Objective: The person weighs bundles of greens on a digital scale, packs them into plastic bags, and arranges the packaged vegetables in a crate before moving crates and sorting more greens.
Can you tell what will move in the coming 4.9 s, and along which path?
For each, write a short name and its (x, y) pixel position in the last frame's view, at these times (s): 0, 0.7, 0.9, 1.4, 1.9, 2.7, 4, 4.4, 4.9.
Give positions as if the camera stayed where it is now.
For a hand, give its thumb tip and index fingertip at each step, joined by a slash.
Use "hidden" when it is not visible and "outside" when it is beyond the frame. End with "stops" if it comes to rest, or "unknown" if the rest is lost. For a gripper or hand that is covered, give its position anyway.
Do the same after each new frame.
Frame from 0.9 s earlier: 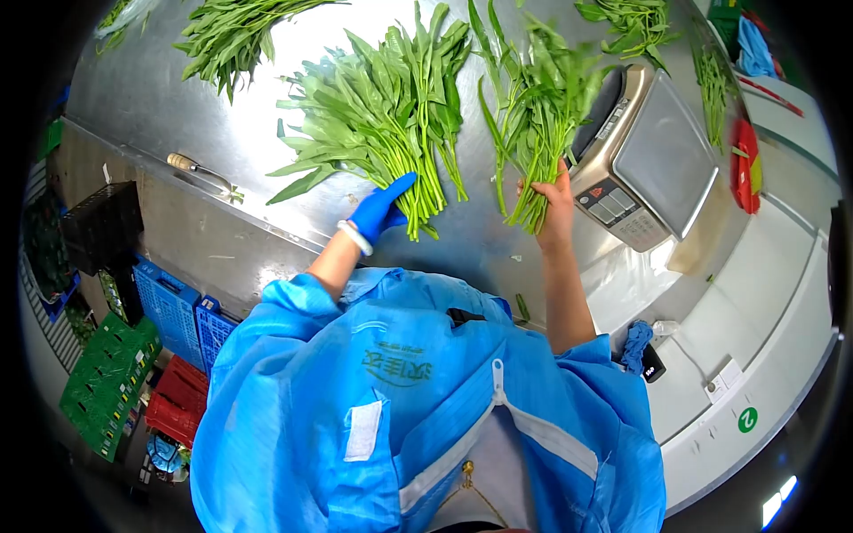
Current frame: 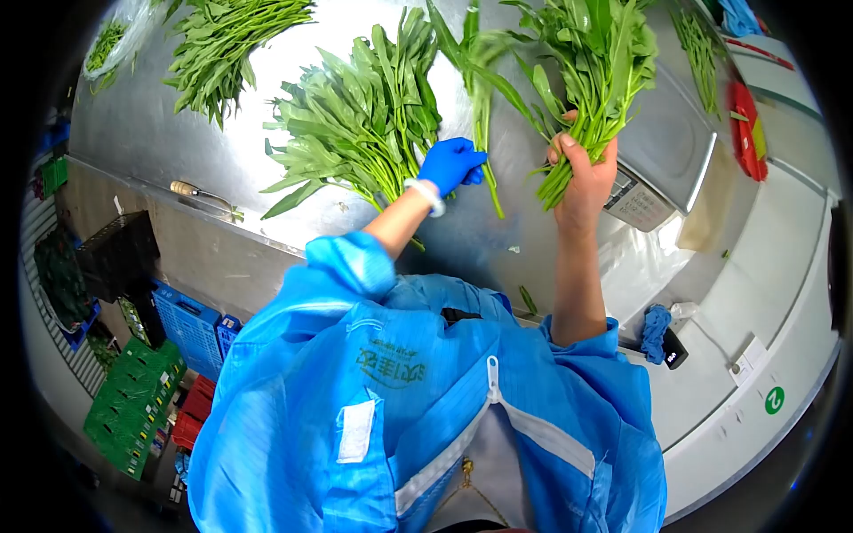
small bunch of water spinach: (590, 87) (481, 103) (481, 103) (481, 103) (481, 103) (525, 103) (502, 102) (577, 98) (490, 96)
single water spinach stalk: (478, 100) (376, 136) (378, 149) (587, 90) (520, 88) hidden hidden hidden hidden
left hand: (483, 155)/(477, 162) (409, 188)/(418, 174) (417, 190)/(414, 179) (455, 197)/(461, 198) (459, 67)/(461, 80) (466, 162)/(461, 157) stops
right hand: (565, 137)/(584, 111) (421, 207)/(430, 198) (428, 203)/(430, 203) (558, 141)/(547, 138) (512, 165)/(525, 160) (513, 177)/(535, 160) (483, 171)/(501, 157) (549, 159)/(561, 149) (481, 171)/(496, 149)

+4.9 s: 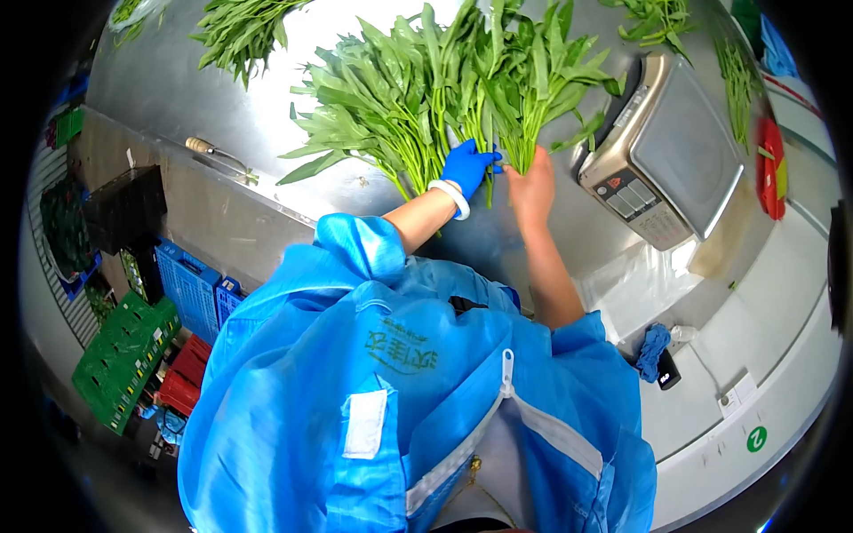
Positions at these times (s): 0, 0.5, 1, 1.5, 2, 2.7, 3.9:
large bunch of water spinach: (381, 117) (381, 117) (415, 96) (423, 106) (404, 98) (404, 98) (424, 94)
left hand: (492, 153)/(494, 147) (380, 180)/(385, 173) (406, 135)/(401, 128) (400, 158)/(389, 145) (371, 173)/(360, 160) (445, 163)/(446, 140) (432, 130)/(440, 126)
right hand: (511, 164)/(529, 144) (530, 163)/(560, 154) (423, 141)/(456, 100) (487, 152)/(515, 123) (470, 146)/(472, 142) (450, 173)/(460, 140) (442, 137)/(449, 124)

